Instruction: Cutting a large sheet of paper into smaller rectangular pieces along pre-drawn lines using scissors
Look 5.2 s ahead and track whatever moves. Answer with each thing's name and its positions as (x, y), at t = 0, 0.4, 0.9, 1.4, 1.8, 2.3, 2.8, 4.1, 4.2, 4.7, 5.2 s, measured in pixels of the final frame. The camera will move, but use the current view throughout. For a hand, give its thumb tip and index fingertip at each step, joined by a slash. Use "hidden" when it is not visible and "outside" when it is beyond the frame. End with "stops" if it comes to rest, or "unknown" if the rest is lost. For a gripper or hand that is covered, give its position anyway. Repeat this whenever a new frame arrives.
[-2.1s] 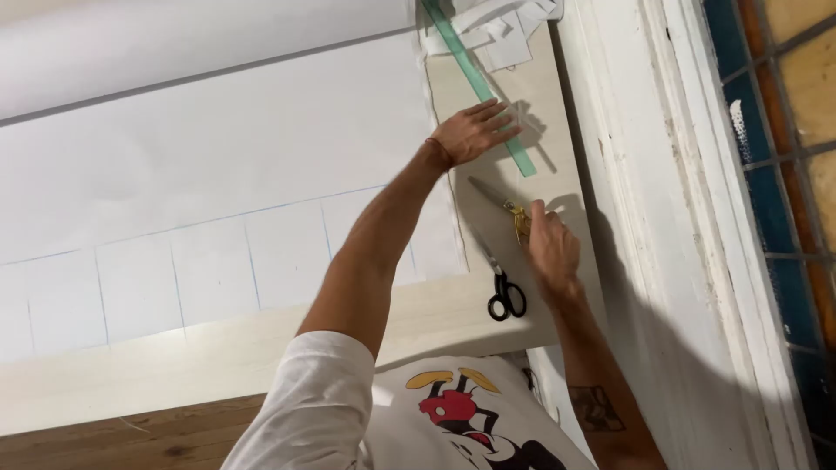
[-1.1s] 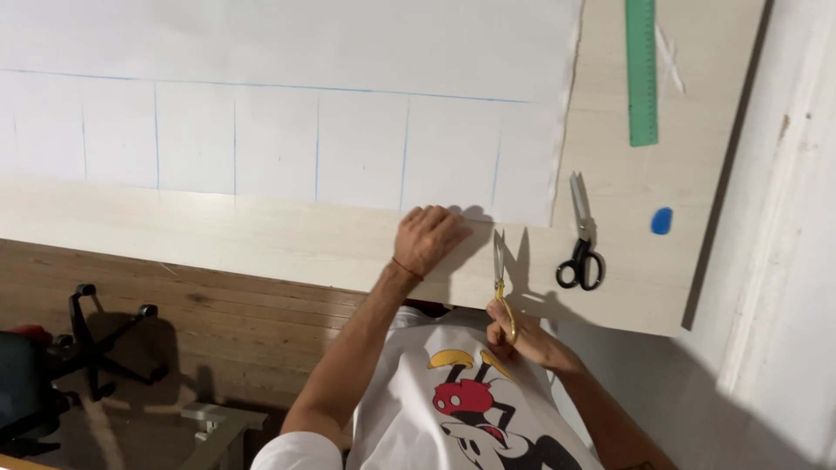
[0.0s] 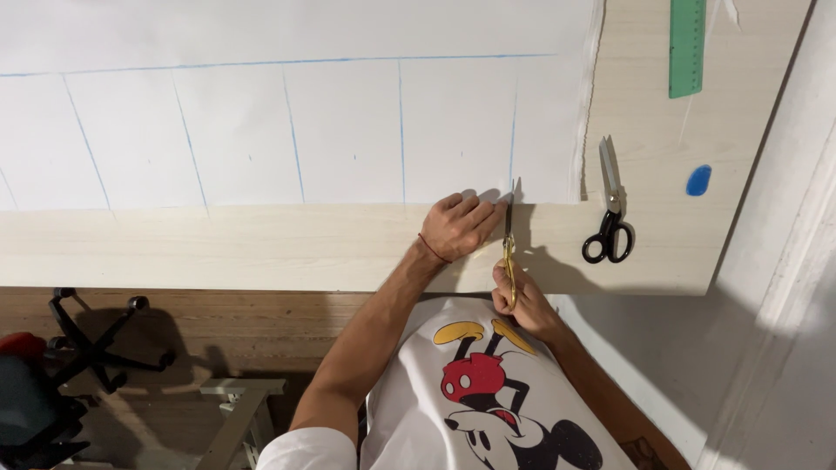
gold-handled scissors: (508, 245) (508, 244) (510, 238) (510, 226) (515, 217) (514, 201) (513, 184) (516, 140) (515, 137) (517, 122) (518, 115)
left hand: (499, 212)/(500, 207) (499, 210)/(501, 207) (498, 211)/(502, 206) (499, 210)/(500, 206) (502, 208)/(502, 204) (499, 207)/(500, 205) (500, 204)/(493, 211) (496, 197)/(483, 206) stops
right hand: (499, 269)/(493, 284) (496, 267)/(494, 281) (501, 260)/(495, 276) (501, 250)/(496, 267) (505, 239)/(494, 256) (508, 223)/(492, 242) (507, 204)/(487, 215) (507, 155)/(497, 177) (506, 155)/(495, 176) (506, 143)/(496, 161) (510, 134)/(500, 156)

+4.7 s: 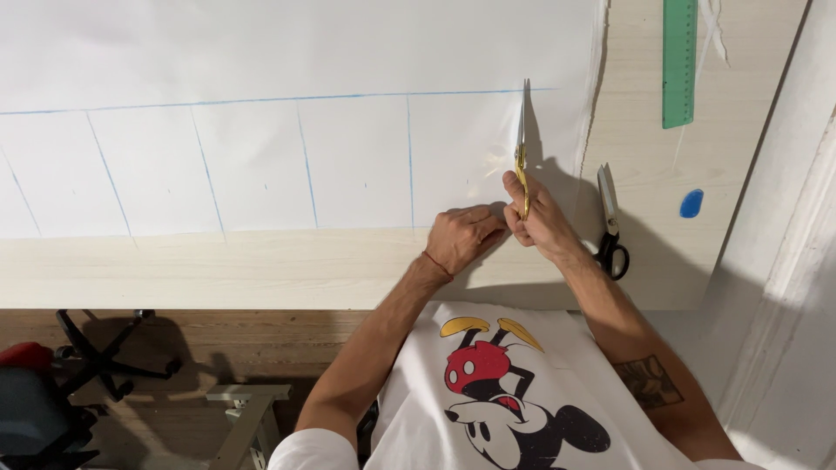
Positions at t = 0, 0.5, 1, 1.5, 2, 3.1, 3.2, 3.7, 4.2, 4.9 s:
gold-handled scissors: (521, 153) (522, 146) (530, 170) (582, 138) (597, 103) (600, 89) (601, 88) (598, 87) (586, 84) (573, 84)
left hand: (503, 225)/(493, 231) (503, 227)/(493, 230) (510, 224)/(496, 224) (520, 178)/(502, 168) (508, 164)/(496, 162) (503, 167)/(496, 172) stops
right hand: (511, 173)/(501, 188) (514, 165)/(505, 184) (535, 190)/(515, 217) (592, 166)/(570, 168) (617, 125)/(635, 127) (628, 108)/(650, 102) (631, 111)/(652, 103) (631, 111)/(651, 104) (616, 111)/(638, 105) (599, 106)/(621, 102)

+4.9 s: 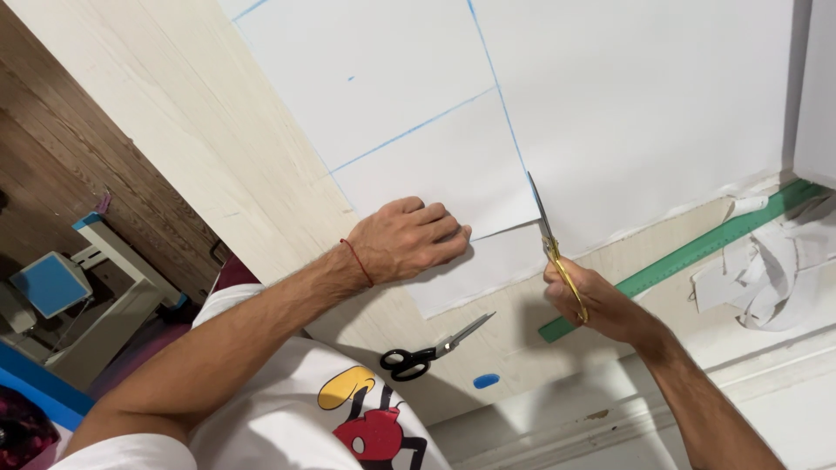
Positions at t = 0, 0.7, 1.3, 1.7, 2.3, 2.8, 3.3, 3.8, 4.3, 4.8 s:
gold-handled scissors: (551, 245) (549, 232) (544, 214) (538, 198) (532, 172) (525, 153) (519, 134) (513, 121) (504, 98) (495, 70)
left hand: (466, 248)/(451, 240) (464, 246)/(450, 239) (464, 248)/(450, 241) (463, 247)/(449, 241) (461, 243)/(449, 240) (460, 241)/(449, 240) (456, 239)/(450, 239) (437, 242)/(442, 240) (433, 247)/(442, 240) (430, 257)/(446, 241)
right hand: (546, 281)/(553, 294) (546, 269)/(553, 283) (538, 250)/(544, 267) (530, 231)/(538, 252) (525, 207)/(535, 234) (519, 183)/(524, 208) (517, 169)/(523, 195) (511, 158)/(517, 176) (497, 137)/(508, 162) (489, 109)/(504, 137)

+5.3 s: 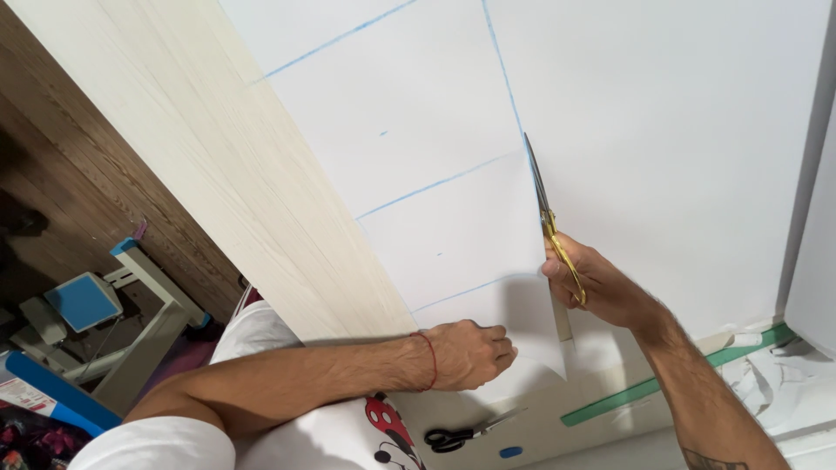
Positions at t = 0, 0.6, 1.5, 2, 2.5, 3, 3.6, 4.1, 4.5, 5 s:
gold-handled scissors: (549, 223) (542, 200) (536, 185) (533, 184) (533, 176) (526, 161) (520, 136) (515, 110) (508, 101) (498, 73)
left hand: (488, 360)/(505, 351) (486, 362)/(496, 355) (436, 251)/(452, 158) (433, 234)/(441, 130) (434, 229)/(438, 124) (433, 227)/(437, 126) (433, 226)/(439, 123) (432, 225)/(437, 123) (427, 223)/(437, 122) (406, 216)/(430, 121)
right hand: (540, 263)/(566, 271) (532, 241)/(561, 250) (530, 215)/(528, 238) (527, 202)/(525, 233) (525, 206)/(522, 230) (512, 193)/(513, 223) (506, 168)/(506, 199) (502, 138)/(505, 175) (499, 138)/(494, 169) (483, 112)/(505, 148)

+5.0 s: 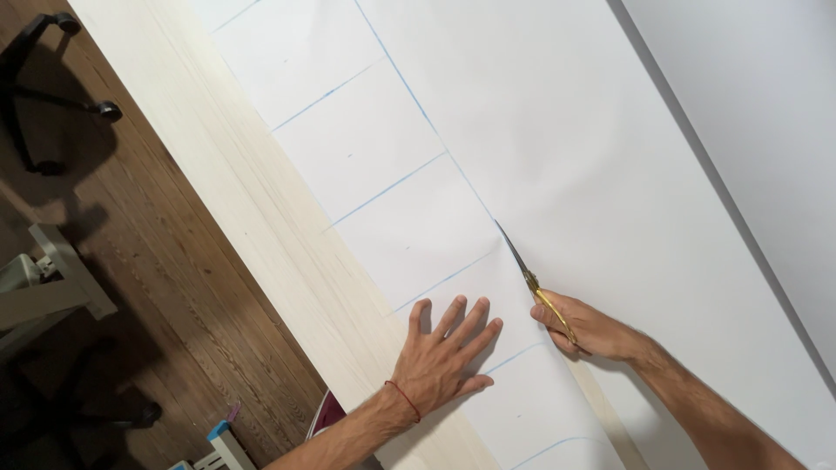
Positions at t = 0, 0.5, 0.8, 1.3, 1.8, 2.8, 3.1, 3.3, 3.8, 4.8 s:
gold-handled scissors: (532, 283) (522, 269) (518, 262) (515, 256) (509, 247) (487, 211) (481, 200) (477, 194) (466, 180) (454, 162)
left hand: (488, 382)/(496, 319) (489, 384)/(493, 320) (491, 381)/(490, 319) (463, 326)/(459, 257) (449, 317)/(451, 240) (447, 309)/(443, 234) (446, 308)/(442, 233) (446, 307)/(442, 233) (443, 311)/(441, 231) (419, 312)/(436, 239)
right hand: (528, 309)/(548, 326) (517, 294)/(531, 313) (514, 287)/(521, 307) (512, 281)/(531, 300) (509, 271)/(510, 294) (484, 232)/(508, 255) (474, 221)/(501, 246) (471, 216)/(497, 238) (462, 197)/(461, 228) (448, 182)/(474, 207)

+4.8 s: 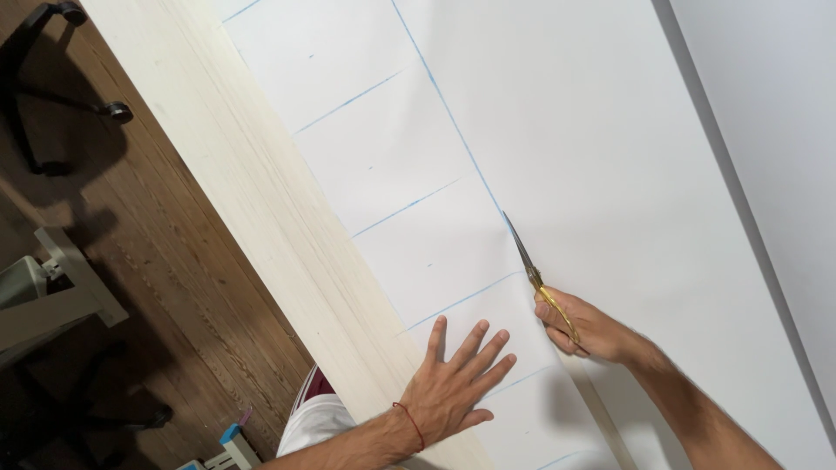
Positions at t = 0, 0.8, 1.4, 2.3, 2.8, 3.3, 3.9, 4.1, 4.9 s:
gold-handled scissors: (536, 278) (526, 257) (519, 246) (507, 219) (496, 204) (490, 191) (485, 177) (480, 172) (462, 140)
left hand: (489, 418)/(515, 357) (474, 400)/(503, 348) (427, 319)/(457, 246) (424, 316)/(454, 248) (421, 319)/(447, 244) (420, 320)/(448, 243) (417, 314)/(446, 245) (416, 315)/(445, 247) (418, 284)/(443, 245)
right hand: (532, 305)/(551, 323) (523, 283)/(543, 302) (523, 272)/(530, 292) (511, 246)/(515, 265) (495, 230)/(512, 249) (488, 216)/(506, 236) (480, 202)/(500, 222) (477, 197)/(496, 218) (454, 158)/(470, 190)

